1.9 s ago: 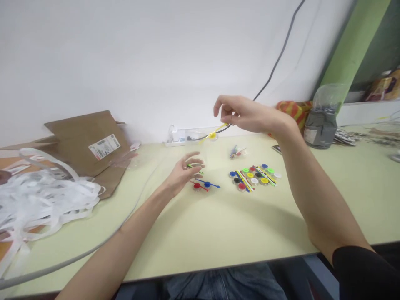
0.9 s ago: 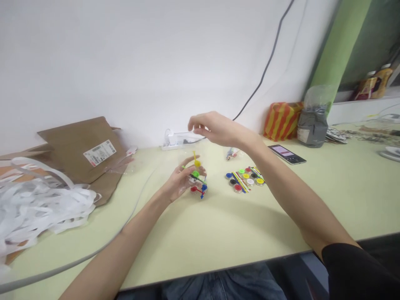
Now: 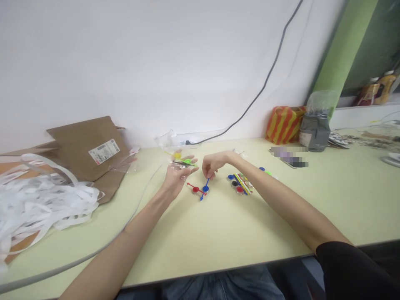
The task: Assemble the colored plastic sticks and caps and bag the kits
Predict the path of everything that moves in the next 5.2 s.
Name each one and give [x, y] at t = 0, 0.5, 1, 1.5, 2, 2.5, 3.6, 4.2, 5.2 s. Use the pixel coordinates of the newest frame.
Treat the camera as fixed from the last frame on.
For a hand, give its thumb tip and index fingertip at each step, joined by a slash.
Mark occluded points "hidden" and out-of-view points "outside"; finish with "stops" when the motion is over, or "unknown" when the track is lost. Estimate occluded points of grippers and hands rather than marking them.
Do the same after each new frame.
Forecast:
clear plastic kit bag: [177, 158] [188, 163] [199, 174] [199, 175] [194, 171] [176, 157] [183, 162] [200, 176] [205, 183]
yellow stick with cap attached: [177, 156] [187, 161] [198, 168] [199, 168] [195, 164] [177, 158] [183, 160] [199, 170] [201, 172]
blue stick with cap attached: [206, 189] [209, 144] [201, 140] [203, 154] [200, 159] [176, 153] [184, 155] [206, 165] [210, 171]
red stick with cap attached: [196, 190] [196, 190] [196, 190] [196, 190] [196, 190] [196, 189] [210, 164] [201, 154] [207, 177]
left hand: [195, 168]/[184, 149] [200, 169]/[195, 153] [205, 177]/[208, 162] [205, 176]/[207, 157] [200, 171]/[201, 156] [193, 164]/[186, 154] [197, 167]/[189, 157] [207, 182]/[209, 161] [197, 185]/[210, 164]
right hand: [210, 181]/[208, 180] [217, 135]/[212, 130] [205, 123]/[196, 108] [199, 136]/[196, 141] [197, 123]/[197, 127] [200, 198]/[209, 190] [212, 165]/[217, 166] [200, 147]/[202, 150] [203, 157]/[199, 135]

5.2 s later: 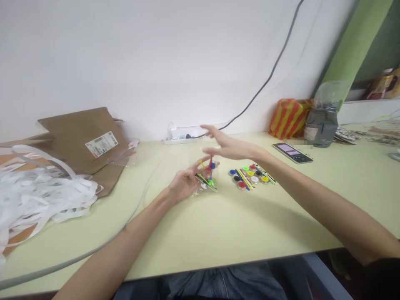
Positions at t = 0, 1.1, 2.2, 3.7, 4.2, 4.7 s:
clear plastic kit bag: [206, 178] [207, 188] [210, 199] [214, 206] [216, 204] [214, 201]
yellow stick with cap attached: [202, 167] [208, 181] [208, 185] hidden hidden hidden
blue stick with cap attached: [212, 166] [215, 176] [217, 185] [220, 191] [221, 190] [219, 187]
red stick with cap attached: [208, 172] [210, 182] [213, 191] [215, 196] [215, 195] [215, 191]
left hand: [198, 180]/[211, 159] [204, 161]/[204, 165] [212, 169]/[209, 167] [218, 178]/[218, 181] [218, 176]/[217, 182] [217, 173]/[215, 179]
right hand: [204, 151]/[200, 128] [222, 163]/[220, 162] [226, 164]/[221, 177] [216, 175]/[219, 181] [217, 174]/[220, 179] [220, 173]/[221, 177]

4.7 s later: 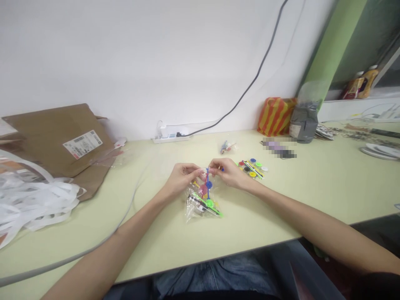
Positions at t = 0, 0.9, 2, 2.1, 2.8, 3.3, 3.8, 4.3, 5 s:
clear plastic kit bag: [202, 198] [201, 192] [211, 148] stops
blue round cap: hidden hidden [221, 168] [221, 168] [221, 168] [209, 176] [209, 177] [207, 179] [206, 181]
blue plastic stick: hidden hidden [233, 176] [233, 176] [233, 176] [233, 176] [233, 176] [235, 174] [218, 167]
left hand: [205, 171]/[205, 177] [199, 166]/[199, 169] [190, 158]/[191, 164] [190, 158]/[191, 164] [195, 162]/[195, 168] [201, 169]/[203, 174] [206, 179]/[210, 178] [206, 179]/[208, 180] [204, 174]/[209, 159]
right hand: [209, 171]/[210, 174] [214, 167]/[212, 169] [215, 131]/[216, 133] [214, 132]/[214, 133] [212, 148]/[210, 147] [210, 169]/[210, 173] [231, 173]/[230, 175] [233, 171]/[231, 175] [215, 167]/[217, 169]

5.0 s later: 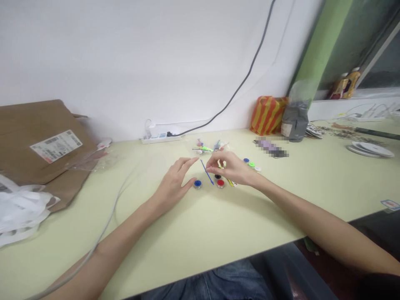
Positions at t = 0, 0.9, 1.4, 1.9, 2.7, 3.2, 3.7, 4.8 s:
blue round cap: [198, 183] [198, 183] [198, 183] [198, 183] [197, 181] [191, 175] stops
blue plastic stick: [207, 172] [196, 171] [196, 178] [196, 182] [196, 180] [192, 172] stops
black round cap: [217, 177] [217, 177] [217, 177] [217, 177] [217, 177] [217, 177] [207, 180] [199, 184]
left hand: [195, 177]/[201, 160] [190, 172]/[187, 182] [192, 175]/[191, 183] [194, 179]/[189, 190] [193, 178]/[188, 186] [184, 170]/[183, 176] [195, 184]/[206, 179] [192, 182]/[202, 188]
right hand: [207, 169]/[209, 172] [207, 169]/[205, 170] [206, 177]/[207, 179] [207, 180]/[207, 184] [206, 178]/[207, 182] [218, 170]/[219, 173] [218, 168]/[217, 171] [224, 174]/[225, 177]

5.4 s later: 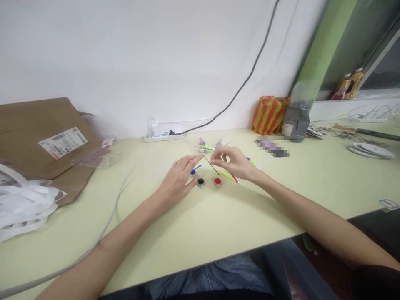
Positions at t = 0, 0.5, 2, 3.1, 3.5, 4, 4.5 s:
black plastic stick: [212, 166] [205, 167] [203, 177] [202, 180] [202, 181] [202, 173] [199, 173]
left hand: [197, 174]/[206, 157] [196, 174]/[191, 184] [196, 178]/[183, 184] [196, 180]/[182, 186] [196, 180]/[184, 189] [194, 172]/[186, 185] [191, 176]/[182, 190]
right hand: [211, 161]/[213, 164] [212, 154]/[205, 165] [213, 174]/[207, 176] [211, 175]/[207, 179] [212, 175]/[207, 180] [212, 168]/[207, 172] [214, 171]/[209, 169]

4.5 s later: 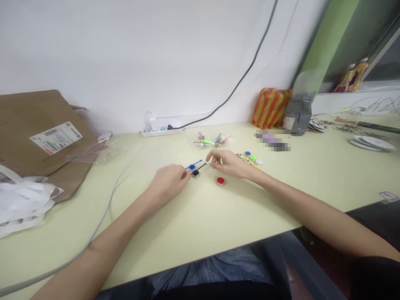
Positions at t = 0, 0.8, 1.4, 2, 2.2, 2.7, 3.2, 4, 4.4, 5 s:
red round cap: [220, 181] [209, 178] stops
red plastic stick: [234, 171] [234, 171] [234, 171] [232, 167] [231, 167] [232, 169] [226, 160] [208, 167] [205, 169] [207, 175]
left hand: [190, 171]/[181, 185] [201, 180]/[210, 181] [199, 178]/[208, 181] [199, 179]/[208, 182] [199, 179]/[207, 182] [199, 179]/[207, 182] [198, 178]/[210, 179] [200, 172]/[199, 178] [198, 171]/[196, 179] [201, 176]/[200, 183]
right hand: [214, 165]/[208, 164] [226, 166]/[226, 168] [233, 164]/[230, 166] [232, 163]/[231, 165] [232, 164]/[231, 167] [229, 163]/[226, 166] [226, 153]/[225, 157] [207, 159]/[205, 168] [209, 166]/[210, 165] [216, 173]/[212, 170]

